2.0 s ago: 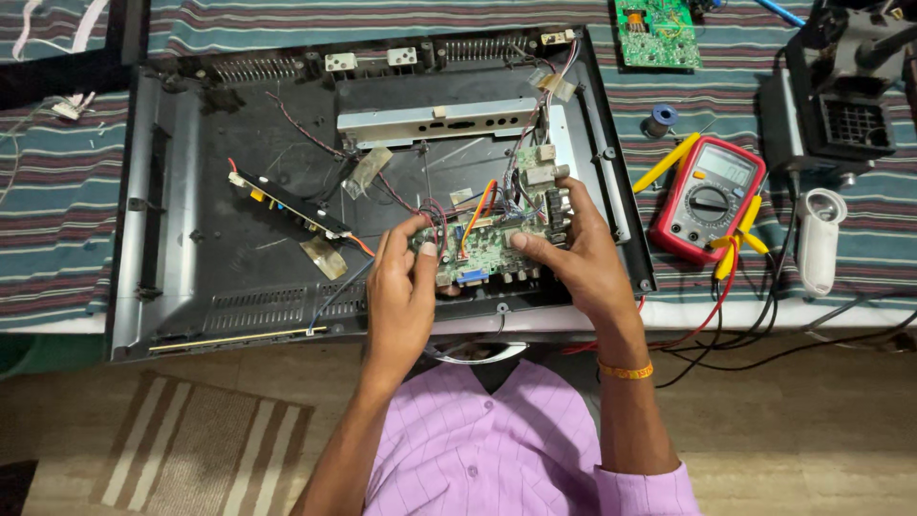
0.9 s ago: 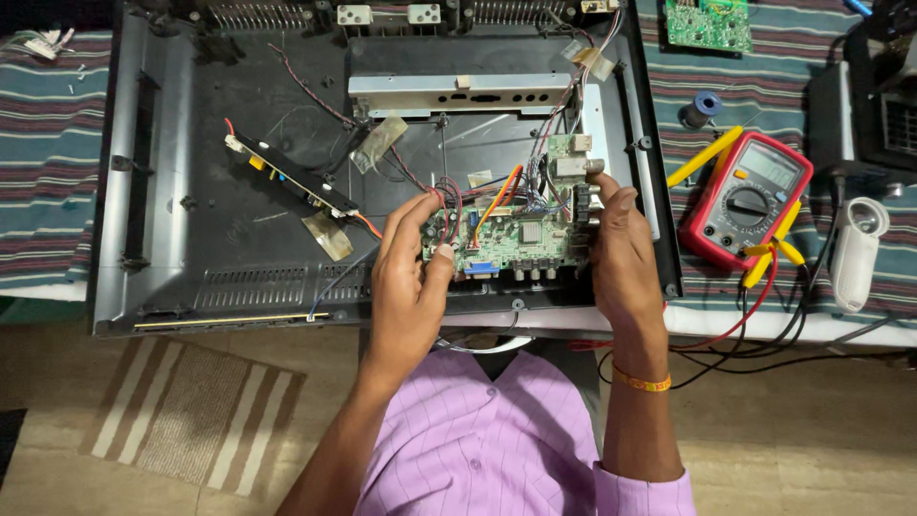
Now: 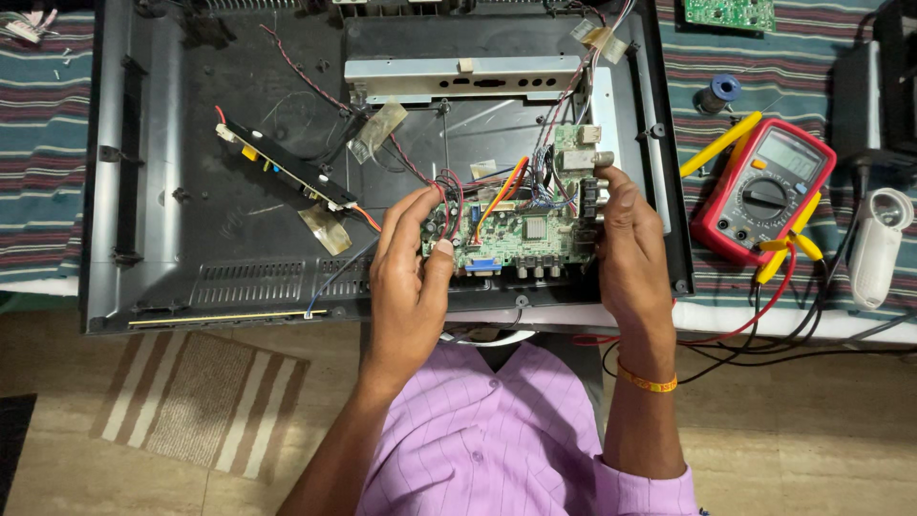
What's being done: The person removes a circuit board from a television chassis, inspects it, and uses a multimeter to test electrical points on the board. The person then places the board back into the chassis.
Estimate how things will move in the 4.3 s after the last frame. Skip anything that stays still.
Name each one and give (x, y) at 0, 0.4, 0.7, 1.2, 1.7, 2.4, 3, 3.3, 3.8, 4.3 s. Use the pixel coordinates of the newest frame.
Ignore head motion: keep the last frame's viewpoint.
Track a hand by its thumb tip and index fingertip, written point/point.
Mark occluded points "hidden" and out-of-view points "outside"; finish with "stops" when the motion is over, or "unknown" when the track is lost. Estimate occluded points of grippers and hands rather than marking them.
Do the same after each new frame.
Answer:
green main circuit board: (523, 231) (524, 231) (524, 231) (524, 230) (526, 231) (525, 231) (527, 230) (527, 228) (527, 223) (518, 211)

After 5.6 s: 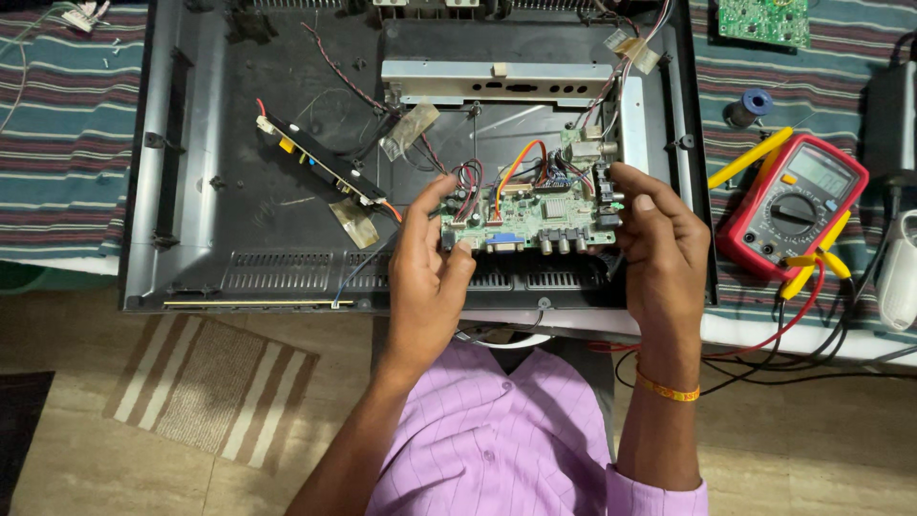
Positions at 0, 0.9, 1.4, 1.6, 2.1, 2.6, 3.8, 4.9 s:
green main circuit board: (539, 212) (554, 196) (541, 155) (522, 150) (511, 146) (528, 155) (534, 167) (518, 162)
left hand: (466, 247)/(449, 179) (469, 225)/(457, 193) (455, 199)/(470, 200) (440, 193)/(470, 212) (444, 201)/(476, 218) (458, 215)/(486, 220) (458, 208)/(481, 228) (449, 208)/(474, 227)
right hand: (639, 200)/(618, 171) (627, 195)/(639, 150) (604, 202)/(625, 141) (607, 198)/(609, 154) (593, 206)/(592, 167) (582, 207)/(587, 175) (565, 205)/(568, 197) (561, 202)/(558, 196)

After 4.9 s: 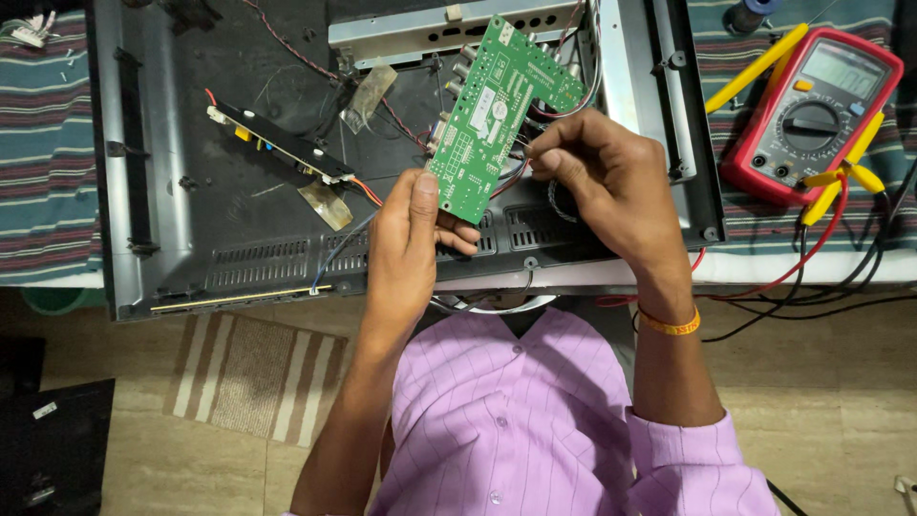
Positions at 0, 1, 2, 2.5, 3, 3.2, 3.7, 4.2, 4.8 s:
small green connector board with cable: hidden (587, 162) (576, 172) (575, 175) (573, 176) (573, 176) (574, 175) (581, 167) (579, 161)
left hand: (422, 175)/(457, 192) (435, 175)/(463, 189) (440, 176)/(463, 190) stops
right hand: (546, 152)/(541, 146) (533, 152)/(541, 128) (529, 159)/(546, 138) (530, 165)/(539, 147) (532, 168)/(536, 151) (532, 168)/(536, 151) (532, 168)/(533, 152) (535, 151)/(553, 141) (542, 145)/(555, 132)

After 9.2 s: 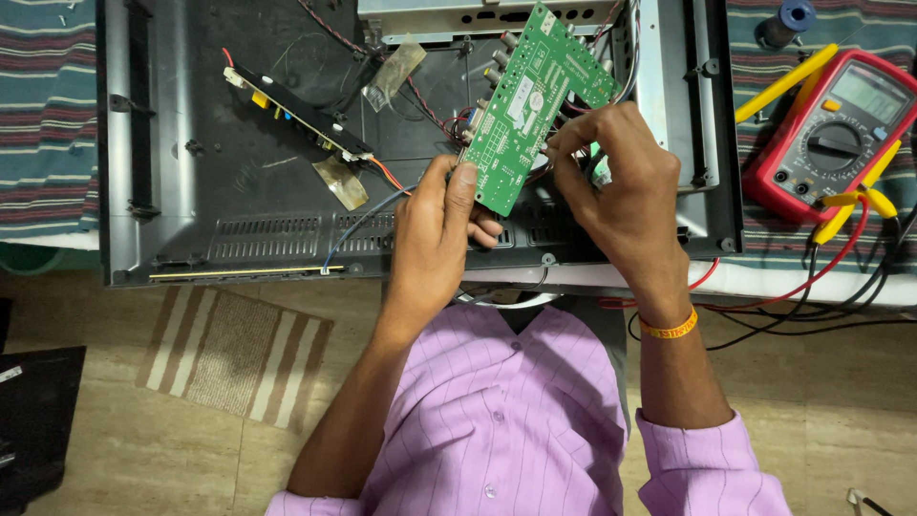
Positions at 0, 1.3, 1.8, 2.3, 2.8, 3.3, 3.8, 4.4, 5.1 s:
small green connector board with cable: (602, 169) (620, 162) (635, 162) (634, 164) (630, 164) (631, 164) (622, 167) (602, 166) (605, 167)
right hand: (561, 148)/(569, 144) (586, 133)/(592, 135) (610, 119)/(610, 116) (607, 121)/(609, 122) (594, 125)/(601, 125) (590, 126)/(596, 126) (600, 146)/(586, 136) (567, 156)/(572, 142) (560, 148)/(567, 143)

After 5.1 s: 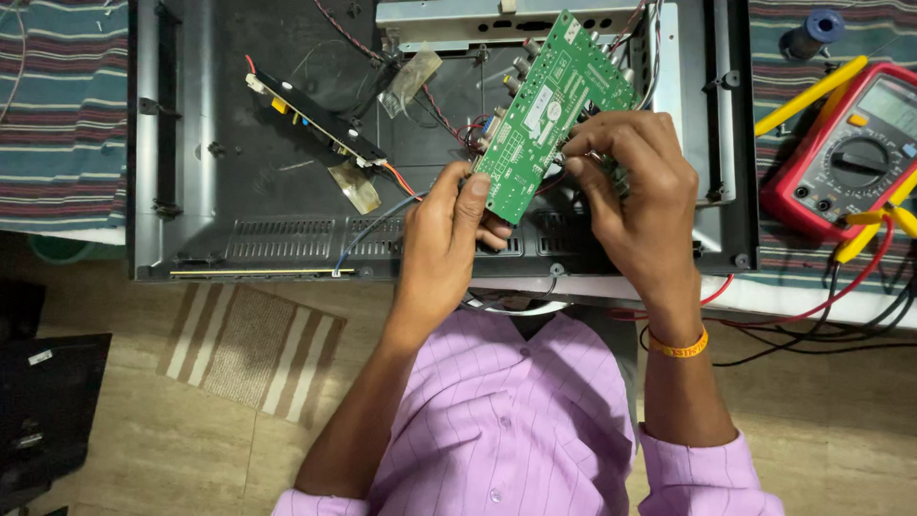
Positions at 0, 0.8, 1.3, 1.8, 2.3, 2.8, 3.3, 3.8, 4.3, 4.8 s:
left hand: (479, 176)/(496, 184) (487, 178)/(498, 182) (497, 176)/(502, 179) stops
right hand: (573, 157)/(581, 153) (556, 160)/(557, 147) (552, 163)/(556, 149) (552, 161)/(556, 148) (552, 164)/(556, 148) (555, 166)/(556, 150) (560, 166)/(559, 149) (565, 162)/(571, 151) (579, 149)/(584, 140) (584, 136)/(592, 130)

